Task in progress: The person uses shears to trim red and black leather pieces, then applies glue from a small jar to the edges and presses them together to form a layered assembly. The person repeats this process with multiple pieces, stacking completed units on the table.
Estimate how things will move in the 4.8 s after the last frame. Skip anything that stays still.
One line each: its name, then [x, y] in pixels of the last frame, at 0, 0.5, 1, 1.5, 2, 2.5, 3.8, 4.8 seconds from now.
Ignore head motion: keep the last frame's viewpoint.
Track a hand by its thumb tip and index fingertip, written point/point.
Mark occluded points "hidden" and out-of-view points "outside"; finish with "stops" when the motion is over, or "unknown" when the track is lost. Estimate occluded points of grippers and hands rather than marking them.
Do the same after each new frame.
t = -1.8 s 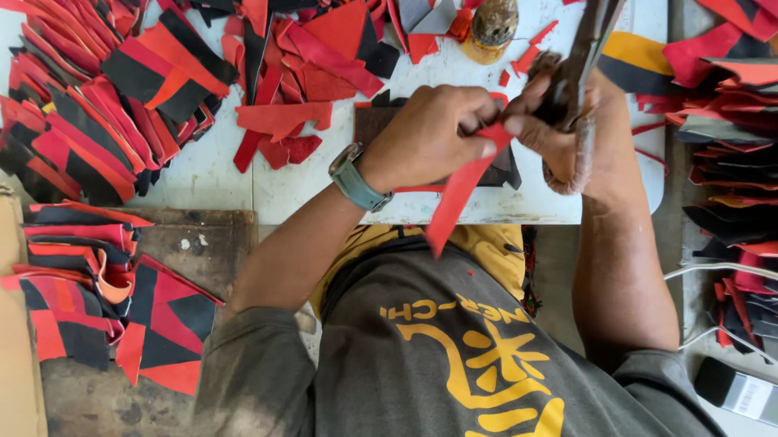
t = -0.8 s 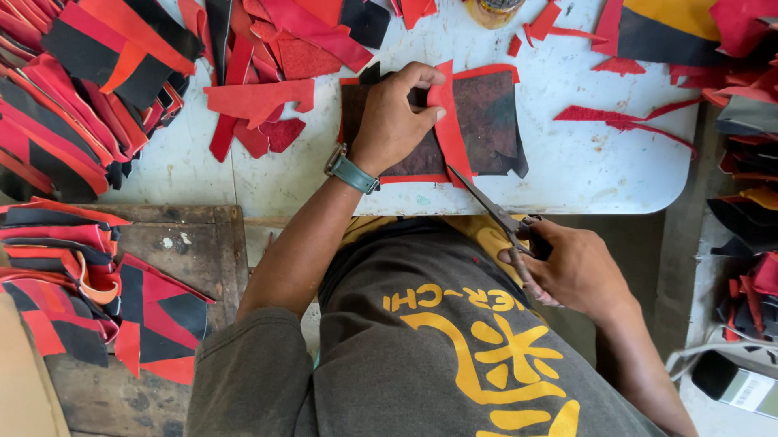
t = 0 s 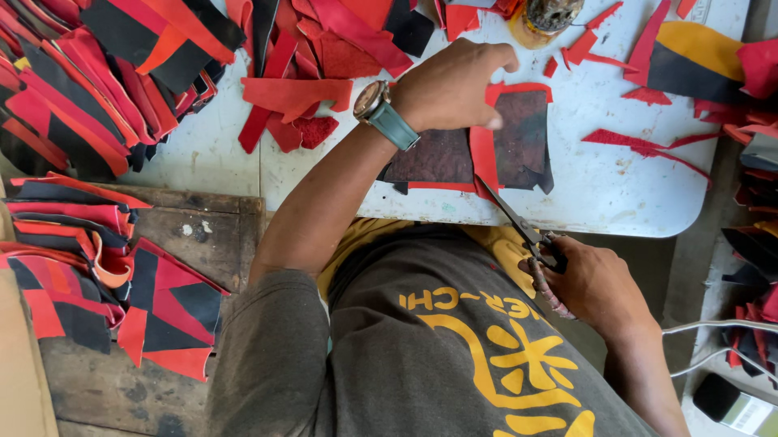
metal shears with wrapped handles: [530, 237] [533, 262] [537, 250] [622, 204] [634, 192] [656, 198] [546, 235] [551, 236]
long red leather strip: [484, 146] [478, 132] [481, 134] [581, 98] [605, 120] [526, 118] [483, 125] [483, 122]
left hand: [498, 116]/[509, 67] [471, 90]/[478, 64] [474, 99]/[479, 73] [524, 94]/[503, 82] [547, 118]/[529, 103] [512, 87]/[507, 65] [491, 76]/[486, 58] [491, 64]/[489, 51]
right hand: [537, 264]/[548, 253] [538, 291]/[557, 268] [545, 277]/[561, 256] [593, 212]/[576, 209] [606, 194]/[590, 199] [610, 204]/[597, 221] [567, 250]/[569, 265] [569, 255]/[571, 262]

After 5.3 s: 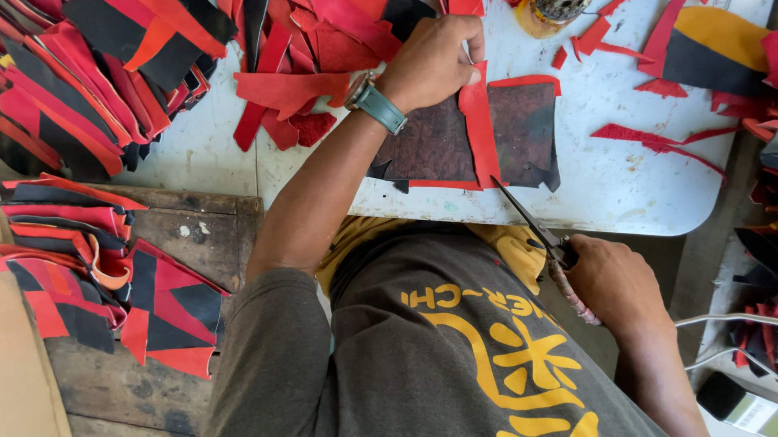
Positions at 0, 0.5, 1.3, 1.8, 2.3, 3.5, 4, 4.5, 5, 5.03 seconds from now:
metal shears with wrapped handles: [553, 246] [553, 247] [600, 242] [598, 240] [587, 241] [699, 205] stops
long red leather strip: [479, 127] [481, 134] [497, 150] [534, 203] [524, 198] [482, 139] [487, 140] [475, 148] [466, 211] [459, 195]
red and black leather patchwork piece: [535, 80] [535, 80] [535, 80] [535, 80] [535, 80] [535, 80] [542, 85] [556, 150] [502, 171] [492, 158]
left hand: [477, 74]/[473, 58] [476, 65]/[472, 55] [526, 103]/[535, 44] [575, 179]/[588, 89] [562, 178]/[547, 127] [480, 125]/[480, 93] [487, 130]/[486, 92] [470, 133]/[470, 91] [464, 168]/[462, 150] [461, 157]/[456, 139]
right hand: [567, 262]/[574, 266] [566, 264]/[572, 265] [576, 260]/[589, 255] [576, 256]/[582, 254] [565, 246]/[577, 257] [572, 109]/[570, 65] [577, 108]/[567, 61] [591, 126]/[612, 68] [476, 123]/[484, 80] [461, 120]/[471, 76]

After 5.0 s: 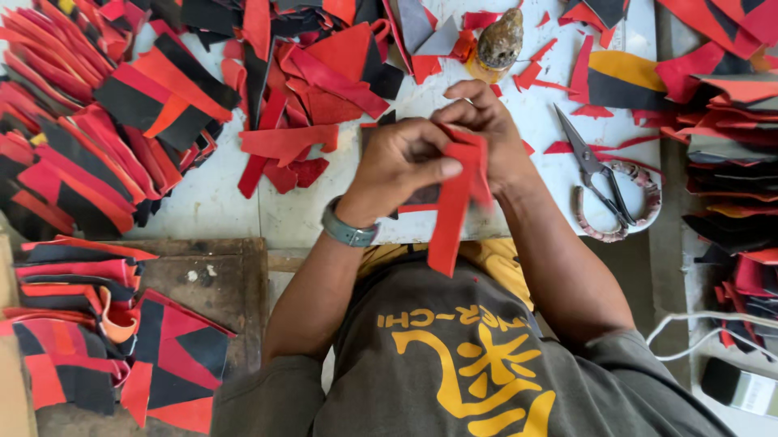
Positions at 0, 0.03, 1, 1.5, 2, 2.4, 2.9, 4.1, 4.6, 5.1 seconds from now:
long red leather strip: [452, 206] [445, 195] [450, 154] [450, 154] [450, 154] [448, 160] [451, 162] [480, 160] [480, 160] [494, 147]
red and black leather patchwork piece: [478, 170] [468, 161] [429, 171] [429, 171] [429, 171] [427, 179] [428, 182] [460, 160] [453, 168] [464, 150]
glue-crusted jar lid: [500, 41] [500, 41] [500, 41] [526, 40] [545, 168] [496, 165] stops
left hand: [446, 168]/[442, 154] [441, 161]/[436, 147] [507, 74]/[498, 3] [521, 85]/[517, 34] [443, 110]/[437, 73] [436, 130]/[425, 121] [442, 129]/[431, 123] [454, 124]/[439, 111] [447, 124]/[432, 118] [393, 117]/[403, 125]
right hand: [450, 133]/[451, 98] [438, 133]/[441, 96] [538, 64]/[566, 12] [512, 70]/outside [541, 182]/[563, 114] [504, 117]/[509, 71] [525, 112]/[528, 73] [473, 152]/[515, 80] [466, 181]/[513, 91] [491, 140]/[553, 59]

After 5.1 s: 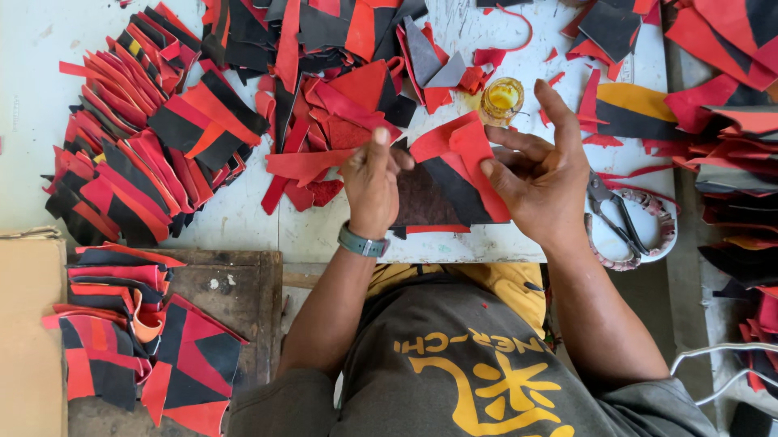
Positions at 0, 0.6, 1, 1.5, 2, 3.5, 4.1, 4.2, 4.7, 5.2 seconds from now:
long red leather strip: [483, 170] [473, 166] [422, 198] [394, 192] [396, 181] [450, 199] [467, 173] [477, 165] [452, 189] [446, 191]
red and black leather patchwork piece: [452, 172] [449, 168] [441, 194] [411, 185] [412, 177] [466, 196] [443, 152] [454, 160] [431, 146] [429, 148]
left hand: [392, 141]/[402, 148] [452, 137]/[453, 123] [441, 144]/[450, 132] [404, 143]/[407, 133] [411, 135]/[416, 129] [452, 143]/[454, 133] [451, 123]/[446, 120] [449, 121]/[448, 112] [450, 158]/[455, 148] [446, 159]/[453, 148]
right hand: [485, 164]/[542, 90] [478, 174]/[532, 100] [488, 190]/[486, 134] [506, 128]/[510, 91] [508, 134]/[506, 97] [491, 193]/[493, 127] [483, 193]/[517, 124] [479, 186]/[528, 104] [492, 224]/[503, 142] [496, 240]/[483, 178]

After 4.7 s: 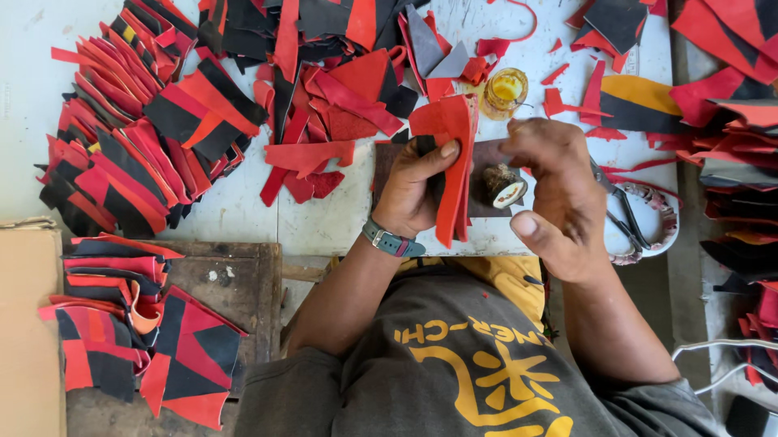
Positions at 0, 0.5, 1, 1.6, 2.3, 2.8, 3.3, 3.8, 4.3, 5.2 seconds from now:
long red leather strip: [453, 180] [447, 182] [446, 189] [448, 149] [445, 126] [439, 159] [434, 156] [398, 130] [420, 111] [449, 131]
red and black leather patchwork piece: [433, 136] [431, 138] [429, 143] [409, 134] [410, 120] [409, 127] [405, 128] [365, 116] [386, 102] [417, 106]
left hand: [452, 149]/[457, 138] [447, 149]/[455, 139] [447, 158]/[456, 150] [434, 132]/[435, 114] [437, 137]/[436, 120] [432, 156]/[441, 144] [428, 152]/[433, 135] [390, 132]/[392, 123] [411, 114]/[409, 103] [442, 141]/[447, 123]
right hand: [495, 215]/[507, 132] [498, 232]/[487, 169] [503, 199]/[489, 130] [457, 223]/[495, 160] [476, 177]/[525, 104] [461, 217]/[459, 160] [440, 241]/[445, 188] [489, 122]/[499, 87] [476, 165]/[508, 101] [483, 189]/[478, 146]

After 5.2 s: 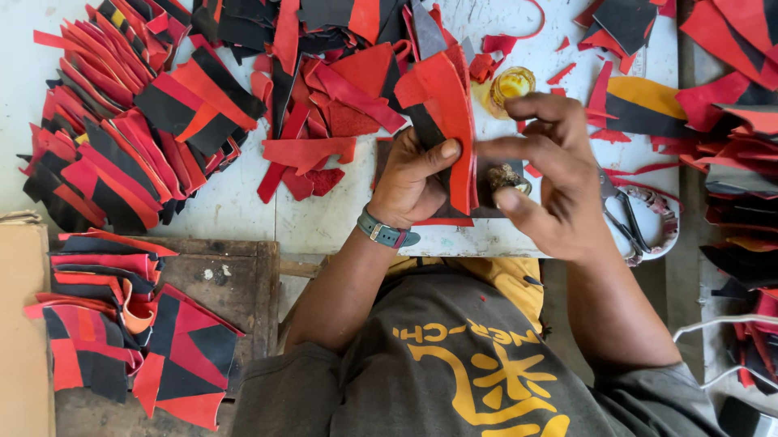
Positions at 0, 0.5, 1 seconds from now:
long red leather strip: [457, 136] [453, 120] [425, 103]
red and black leather patchwork piece: [425, 109] [412, 116] [389, 95]
left hand: [450, 146]/[455, 128] [450, 139]/[447, 119] [426, 140]/[427, 121]
right hand: [496, 201]/[491, 155] [471, 188]/[518, 115] [512, 121]/[529, 79]

